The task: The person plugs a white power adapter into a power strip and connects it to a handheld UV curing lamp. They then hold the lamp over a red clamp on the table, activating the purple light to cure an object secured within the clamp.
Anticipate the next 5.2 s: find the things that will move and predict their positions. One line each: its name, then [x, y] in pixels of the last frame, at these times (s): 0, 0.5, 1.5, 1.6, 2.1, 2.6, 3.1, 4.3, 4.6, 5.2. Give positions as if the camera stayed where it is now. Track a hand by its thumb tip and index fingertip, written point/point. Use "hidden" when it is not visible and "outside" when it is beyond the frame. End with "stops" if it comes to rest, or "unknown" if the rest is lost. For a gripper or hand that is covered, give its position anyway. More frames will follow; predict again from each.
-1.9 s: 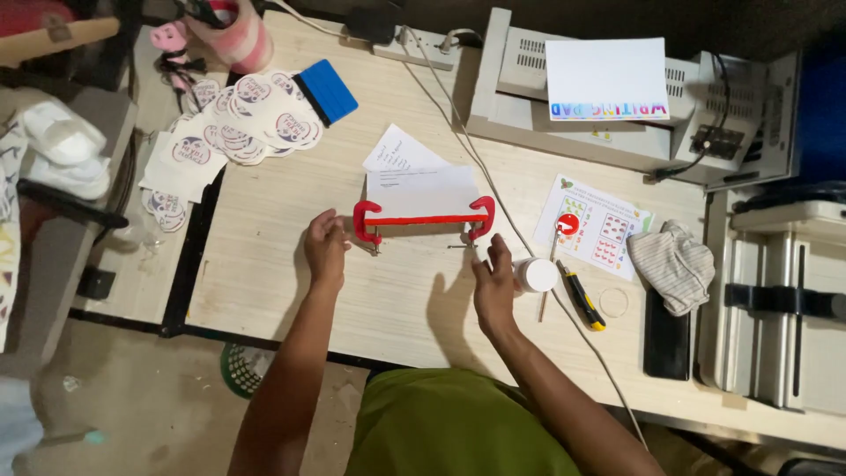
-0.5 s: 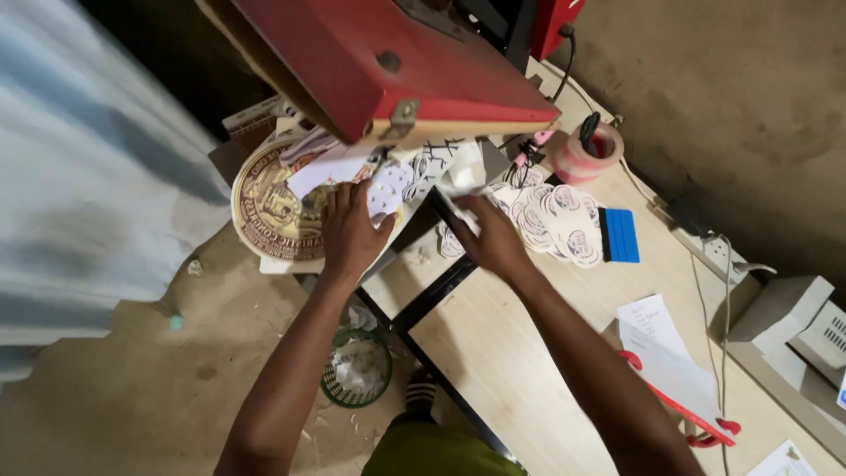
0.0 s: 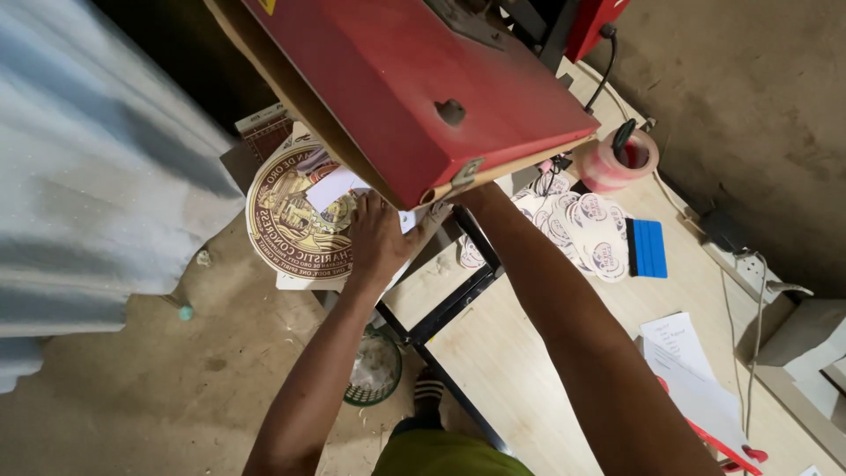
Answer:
white UV curing lamp: [400, 218] [383, 206] [522, 286] [524, 289] [547, 323] stops
white power adapter: hidden [493, 177] [561, 342] [560, 342] [559, 368] [567, 371] [592, 386] [609, 392] [609, 392] hidden
white USB cable: [472, 181] [472, 181] [472, 181] [472, 181] [497, 171] [489, 165] [714, 423] outside outside [774, 471]
thin twist tie: hidden hidden hidden hidden hidden hidden [589, 384] [672, 475] [641, 449] [637, 423]
left hand: [423, 226]/[395, 191] [399, 225]/[361, 176] [519, 308]/[530, 266] [519, 310]/[531, 269] [436, 184]/[429, 166] [398, 167]/[405, 144] [589, 383]/[591, 363] [666, 475]/[663, 458] [628, 439]/[627, 427] [627, 413]/[625, 402]
right hand: [438, 171]/[431, 146] [478, 204]/[481, 174] [559, 338]/[562, 333] [555, 342]/[560, 338] [563, 363]/[561, 355] [560, 373]/[565, 364] [586, 401]/[609, 384] outside [663, 471]/[661, 471] [665, 440]/[664, 443]

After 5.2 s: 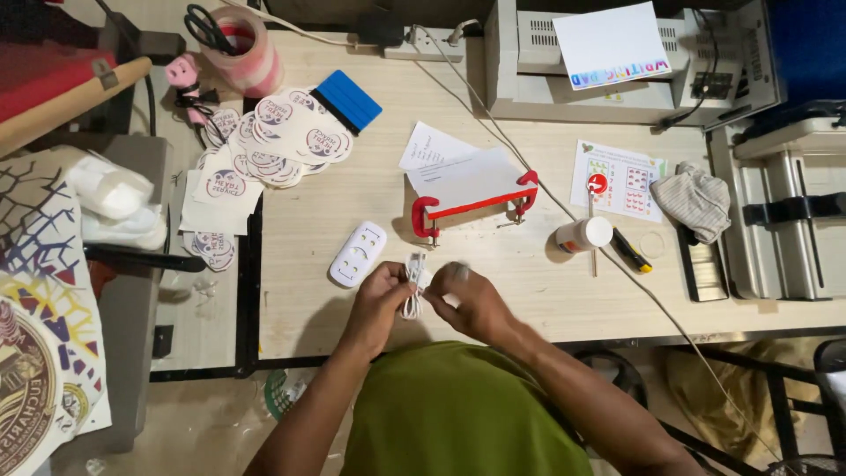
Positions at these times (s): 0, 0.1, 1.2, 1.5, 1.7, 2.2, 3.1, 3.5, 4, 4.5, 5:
white USB cable: [412, 284] [409, 284] [408, 275] [421, 263] [411, 275] [415, 269] [425, 267] [428, 273] [412, 293] [402, 277] [395, 286]
thin twist tie: [418, 290] [415, 288] [414, 277] [423, 271] [418, 277] [419, 274] [429, 275] [431, 281] [462, 262] [458, 293] [458, 293]
left hand: [415, 285]/[410, 277] [408, 282]/[408, 277] [409, 273]/[409, 269] [416, 275]/[411, 266] [411, 274]/[410, 269] [415, 276]/[412, 269] [410, 270]/[418, 261] [413, 274]/[421, 264] [413, 308]/[417, 288] [400, 285]/[401, 274] [390, 285]/[392, 282]
right hand: [433, 288]/[439, 288] [428, 299]/[430, 293] [423, 283]/[424, 274] [435, 268]/[431, 278] [432, 277]/[433, 273] [426, 274]/[426, 276] [434, 276]/[433, 279] [439, 277]/[432, 277] [471, 256]/[468, 256] [469, 283]/[469, 268] [448, 277]/[451, 279]

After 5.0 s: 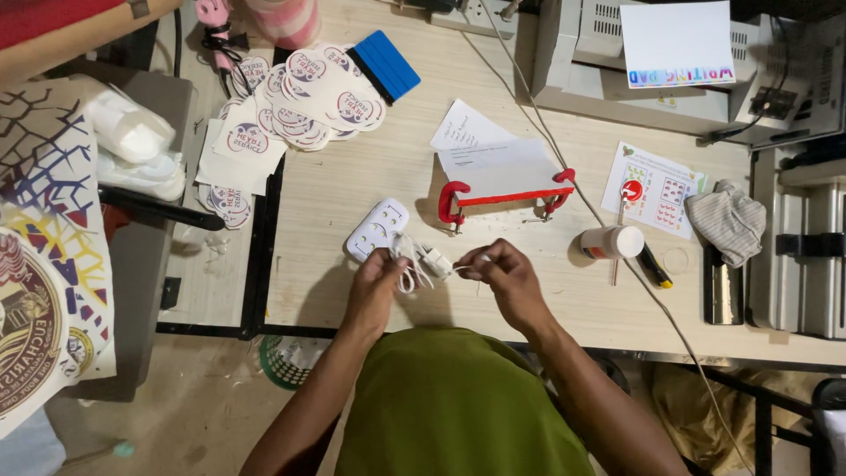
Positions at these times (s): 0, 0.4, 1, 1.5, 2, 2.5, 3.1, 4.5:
white USB cable: [414, 264] [396, 278] [424, 300] [450, 286] [435, 315] [481, 275] [454, 276] [426, 310]
left hand: [409, 264]/[411, 260] [362, 263]/[374, 266] [337, 269]/[338, 265] [427, 283]/[434, 278] [431, 285]/[459, 294] [371, 250]/[375, 244] [300, 236]/[313, 245] [437, 279]/[433, 268]
right hand: [471, 264]/[472, 266] [609, 245]/[606, 248] [683, 256]/[682, 260] [468, 280]/[461, 264] [461, 294]/[460, 289] [530, 299]/[527, 298] [568, 290]/[568, 287] [446, 293]/[461, 262]

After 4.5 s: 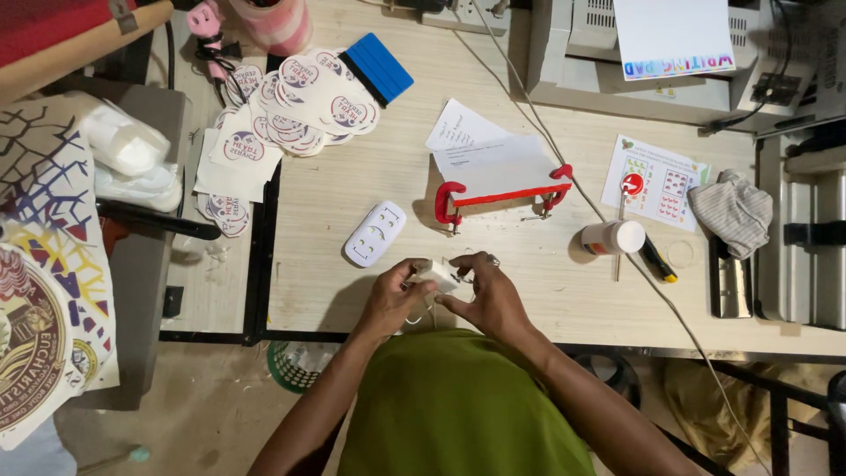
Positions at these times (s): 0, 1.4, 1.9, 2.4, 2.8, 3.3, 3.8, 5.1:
white UV curing lamp: [375, 234] [375, 234] [375, 234] [375, 234] [375, 234] [375, 234] [376, 229] [415, 251]
white power adapter: [439, 275] [486, 313] [487, 318] [481, 307] [478, 306] [469, 275] [440, 261] [437, 266]
white USB cable: [426, 311] [421, 273] [421, 271] [403, 283] [407, 278] [435, 302] [426, 292] [450, 306]
left hand: [435, 279]/[431, 268] [456, 329]/[464, 316] [454, 332]/[463, 321] [447, 319]/[452, 305] [451, 312]/[451, 303] [450, 268]/[445, 273] [399, 252]/[389, 237] [423, 267]/[411, 237]
right hand: [443, 292]/[458, 261] [486, 324]/[474, 300] [486, 333]/[475, 306] [487, 326]/[485, 299] [487, 325]/[484, 300] [464, 293]/[468, 270] [442, 262]/[448, 252] [476, 285]/[468, 272]

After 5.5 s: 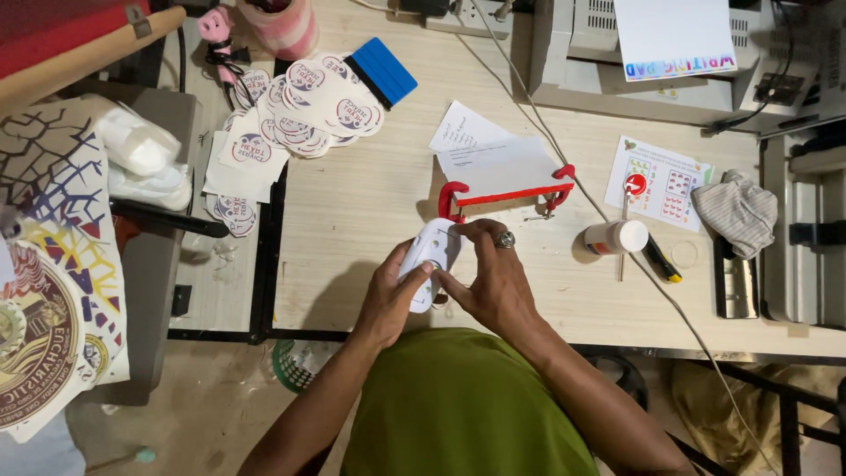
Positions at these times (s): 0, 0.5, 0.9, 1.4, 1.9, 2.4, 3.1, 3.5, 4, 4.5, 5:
white UV curing lamp: [428, 263] [430, 261] [435, 261] [432, 271] [434, 249] [439, 246] [437, 255] [413, 259] [403, 251] [411, 246] [413, 252]
left hand: [428, 265]/[429, 244] [439, 270]/[433, 248] [440, 271]/[437, 248] [418, 267]/[430, 252] [430, 263]/[417, 250] [431, 255]/[411, 222] [371, 236]/[399, 227] [396, 262]/[419, 257] [372, 238]/[417, 244] [404, 268]/[398, 233] [417, 286]/[399, 235]
right hand: [440, 275]/[459, 234] [440, 271]/[462, 227] [450, 271]/[471, 220] [443, 273]/[458, 225] [463, 261]/[468, 240] [463, 264]/[479, 241] [478, 252]/[480, 240] [480, 291]/[494, 246] [498, 271]/[491, 252] [463, 269]/[448, 254] [457, 262]/[452, 272]

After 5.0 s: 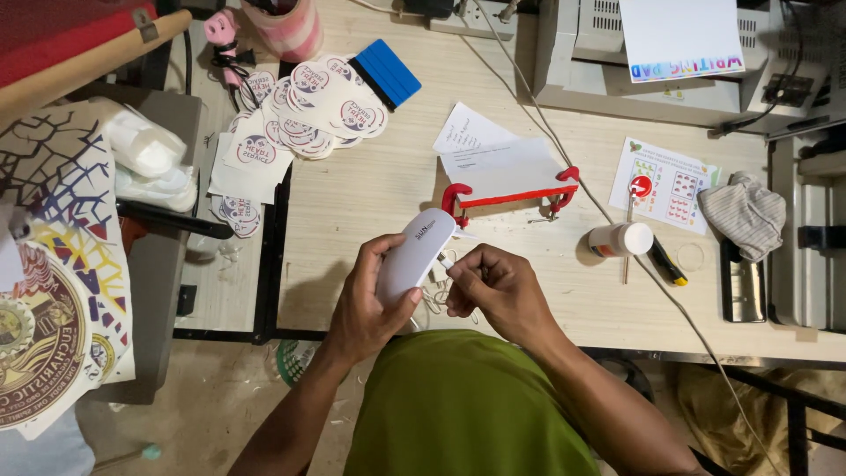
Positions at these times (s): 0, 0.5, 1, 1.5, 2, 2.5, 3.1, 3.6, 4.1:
white UV curing lamp: [414, 257] [410, 258] [410, 261] [406, 254] [410, 258] [394, 259] [260, 290] [161, 284] [194, 246]
white power adapter: hidden hidden hidden hidden hidden hidden [430, 262] [424, 223] [449, 124]
white USB cable: [438, 297] [438, 300] [435, 301] [431, 296] [433, 296] [425, 292] [371, 314] [305, 283] [302, 193]
left hand: [418, 290]/[400, 238] [414, 300]/[392, 235] [411, 303]/[395, 238] [418, 292]/[394, 220] [427, 291]/[383, 216] [414, 294]/[369, 220] [279, 336]/[240, 251] [218, 324]/[142, 250] [239, 266]/[133, 220]
right hand: [458, 266]/[453, 275] [457, 275]/[455, 282] [451, 274]/[449, 284] [443, 283]/[442, 279] [446, 284]/[445, 279] [435, 276]/[437, 272] [429, 288]/[423, 259] [401, 241]/[417, 221] [442, 97]/[439, 102]

